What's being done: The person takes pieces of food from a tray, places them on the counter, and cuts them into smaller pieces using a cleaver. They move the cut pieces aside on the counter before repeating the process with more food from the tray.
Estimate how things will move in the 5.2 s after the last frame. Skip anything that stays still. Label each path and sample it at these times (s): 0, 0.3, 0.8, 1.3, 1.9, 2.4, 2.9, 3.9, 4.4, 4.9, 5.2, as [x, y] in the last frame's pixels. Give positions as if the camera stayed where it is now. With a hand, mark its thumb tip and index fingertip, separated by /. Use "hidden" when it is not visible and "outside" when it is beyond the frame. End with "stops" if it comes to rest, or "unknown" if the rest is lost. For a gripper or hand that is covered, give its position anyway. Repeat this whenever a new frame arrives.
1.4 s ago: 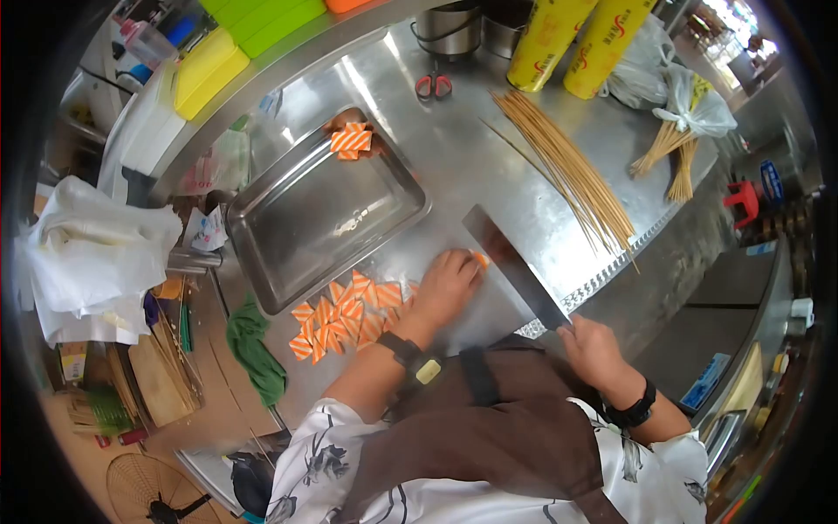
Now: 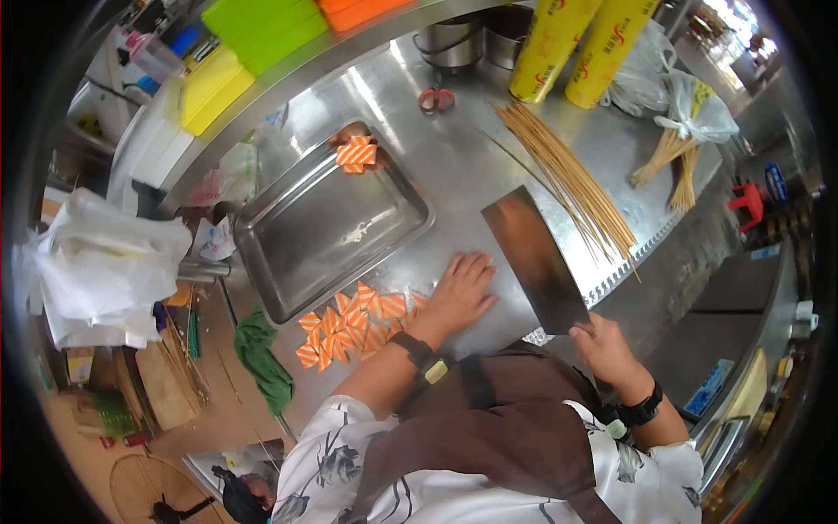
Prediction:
steel cleaver: [537, 262] [525, 269] [478, 269] [492, 248] [524, 253] [538, 251] [518, 295] [507, 280] [501, 295] [499, 289] [526, 259]
orange striped food strip: [356, 153] [356, 153] [356, 153] [356, 153] [353, 157] [471, 262] [467, 263] [469, 265] [471, 253] stops
left hand: [489, 294]/[491, 274] [424, 314]/[422, 299] [370, 245]/[425, 234] [355, 216]/[345, 205] [355, 169]/[342, 171] [468, 278]/[458, 243] [459, 304]/[465, 286] [460, 299]/[460, 285] [465, 295]/[467, 285] [453, 297]/[449, 288] [471, 274]/[473, 258]
right hand: [574, 333]/[572, 323] [568, 332]/[567, 325] [543, 325]/[545, 329] [543, 305]/[541, 303] [560, 311]/[564, 315] [578, 314]/[580, 310] [561, 335]/[568, 335] [560, 317]/[567, 317] [558, 340]/[569, 336] [557, 331]/[565, 329] [576, 317]/[582, 317]

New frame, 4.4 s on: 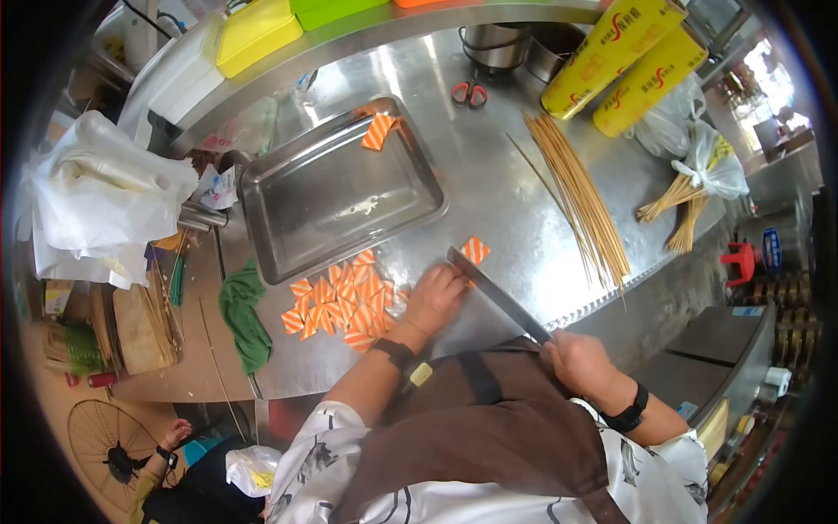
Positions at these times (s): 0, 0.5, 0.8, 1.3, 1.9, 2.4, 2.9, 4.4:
steel cleaver: [499, 296] [497, 290] [529, 266] [524, 278] [523, 279] [516, 280] [531, 271] [543, 252]
orange striped food strip: [378, 132] [378, 132] [378, 132] [378, 132] [378, 132] [378, 132] [378, 132] [410, 155]
left hand: [463, 289]/[467, 280] [451, 289]/[450, 279] [472, 270]/[478, 255] [482, 268]/[489, 259] [483, 267]/[488, 256] [483, 267]/[488, 256] [488, 277]/[490, 256] [407, 165]/[391, 155]
right hand: [545, 349]/[555, 347] [545, 341]/[551, 340] [565, 330]/[570, 332] [563, 333]/[570, 339] [560, 335]/[566, 338] [549, 338]/[556, 338] [568, 334]/[569, 334] [576, 310]/[580, 313]

